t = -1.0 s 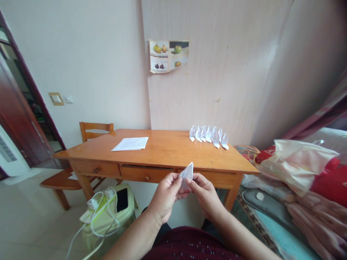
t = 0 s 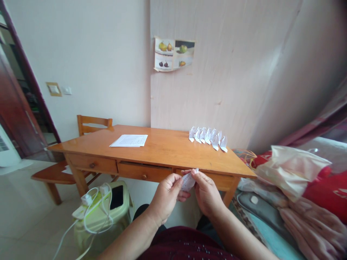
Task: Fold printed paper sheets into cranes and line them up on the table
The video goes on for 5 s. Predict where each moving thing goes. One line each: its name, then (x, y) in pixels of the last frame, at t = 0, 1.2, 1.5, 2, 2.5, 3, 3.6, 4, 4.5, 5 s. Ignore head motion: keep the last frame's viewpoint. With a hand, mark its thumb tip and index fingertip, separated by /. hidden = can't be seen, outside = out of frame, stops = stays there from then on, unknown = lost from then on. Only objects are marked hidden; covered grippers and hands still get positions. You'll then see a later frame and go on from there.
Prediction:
white printed paper crane: (189, 181) (182, 176) (188, 181) (191, 178) (190, 177) (189, 178) (182, 171) stops
left hand: (187, 179)/(186, 184) (181, 175)/(180, 180) (185, 179)/(187, 181) (182, 178)/(187, 183) (183, 178)/(185, 183) (186, 182)/(186, 187) (179, 177)/(180, 182) (180, 177)/(180, 183) (180, 178)/(180, 184) (180, 178)/(177, 186)
right hand: (193, 172)/(186, 173) (184, 182)/(180, 179) (185, 176)/(177, 177) (191, 170)/(182, 172) (191, 170)/(181, 171) (192, 170)/(180, 170) (182, 178)/(183, 185) (184, 176)/(187, 186) (186, 175)/(185, 185) (182, 179)/(184, 188)

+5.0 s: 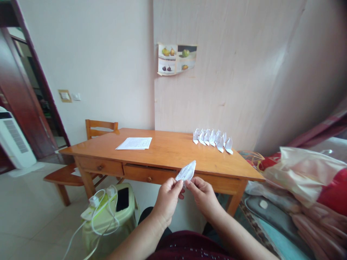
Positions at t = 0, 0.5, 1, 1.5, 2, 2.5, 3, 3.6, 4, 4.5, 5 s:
white printed paper crane: (187, 173) (187, 177) (183, 176) (183, 176) (183, 175) (186, 174) (186, 175) (187, 175) (186, 173) (185, 174) (183, 179)
left hand: (185, 180)/(182, 188) (184, 179)/(186, 181) (181, 178)/(180, 184) (184, 181)/(184, 191) (184, 180)/(182, 191) (186, 183)/(184, 193) (186, 184)/(183, 194) (186, 184)/(184, 194) (185, 182)/(184, 179) (178, 176)/(181, 177) (181, 184)/(181, 181)
right hand: (187, 181)/(189, 190) (190, 187)/(190, 194) (183, 189)/(183, 198) (186, 185)/(189, 195) (184, 187)/(187, 195) (187, 185)/(190, 194) (190, 183)/(190, 194) (192, 182)/(195, 193) (189, 185)/(188, 190) (189, 186)/(186, 189) (188, 189)/(185, 184)

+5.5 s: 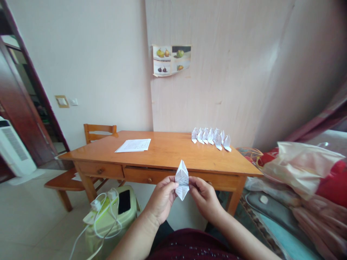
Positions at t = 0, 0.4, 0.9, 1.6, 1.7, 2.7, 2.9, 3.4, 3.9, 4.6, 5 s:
white printed paper crane: (182, 181) (181, 166) (185, 152) (188, 154) stops
left hand: (180, 184)/(180, 181) (180, 171)/(180, 168) (184, 154)/(183, 151) (185, 156)/(185, 148) (185, 155)/(185, 150) (187, 151)/(186, 150) (187, 149)/(186, 149) (186, 148)/(185, 150) (186, 147)/(185, 150) (186, 148)/(185, 151) (185, 148)/(183, 152)
right hand: (190, 186)/(186, 182) (194, 173)/(191, 170) (202, 160)/(199, 159) (200, 158)/(198, 159) (200, 158)/(198, 159) (191, 147)/(190, 148) (191, 148)/(190, 149) (191, 148)/(191, 150) (192, 148)/(193, 150) stops

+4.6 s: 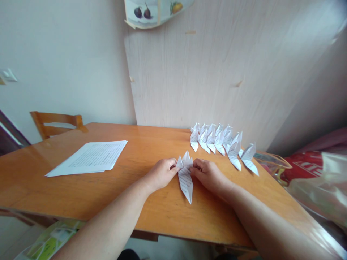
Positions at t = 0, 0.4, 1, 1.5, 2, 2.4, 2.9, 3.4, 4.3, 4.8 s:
left hand: (180, 168)/(179, 173) (180, 169)/(175, 175) (181, 171)/(183, 169) (184, 171)/(185, 167) (184, 171)/(185, 169) (181, 175)/(186, 168) (180, 177)/(185, 171) (182, 169)/(180, 173) stops
right hand: (193, 169)/(196, 173) (193, 170)/(195, 173) (191, 170)/(191, 172) (194, 168)/(189, 166) (191, 170)/(191, 170) (191, 171)/(189, 170) (189, 176)/(194, 177) (191, 170)/(192, 171) stops

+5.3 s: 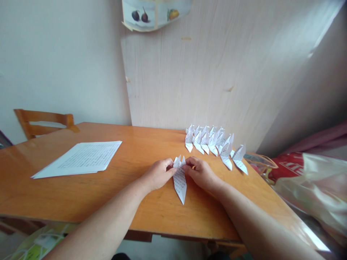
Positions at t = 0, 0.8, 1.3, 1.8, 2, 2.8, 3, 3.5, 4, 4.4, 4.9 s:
white printed paper crane: (180, 178) (182, 178) (183, 179) (179, 177) (179, 178) (179, 169) (178, 171) (176, 180) (177, 182) (175, 186) (174, 188)
left hand: (178, 170)/(177, 172) (176, 163)/(176, 164) (176, 164)/(177, 164) (173, 161)/(173, 163) (176, 166)/(176, 167) (188, 180)/(174, 174) (177, 169)/(172, 169) (178, 171)/(180, 172) (182, 164)/(181, 169) (184, 165)/(182, 172) (186, 167)/(182, 174)

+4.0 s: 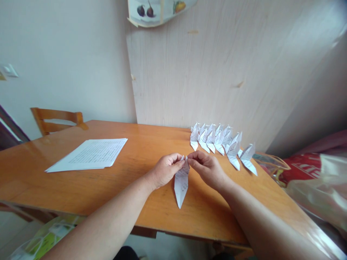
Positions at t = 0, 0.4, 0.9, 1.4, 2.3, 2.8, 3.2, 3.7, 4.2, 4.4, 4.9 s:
white printed paper crane: (182, 181) (180, 184) (178, 186) (179, 188) (177, 185) (178, 182) (178, 183) (176, 182) (174, 185) stops

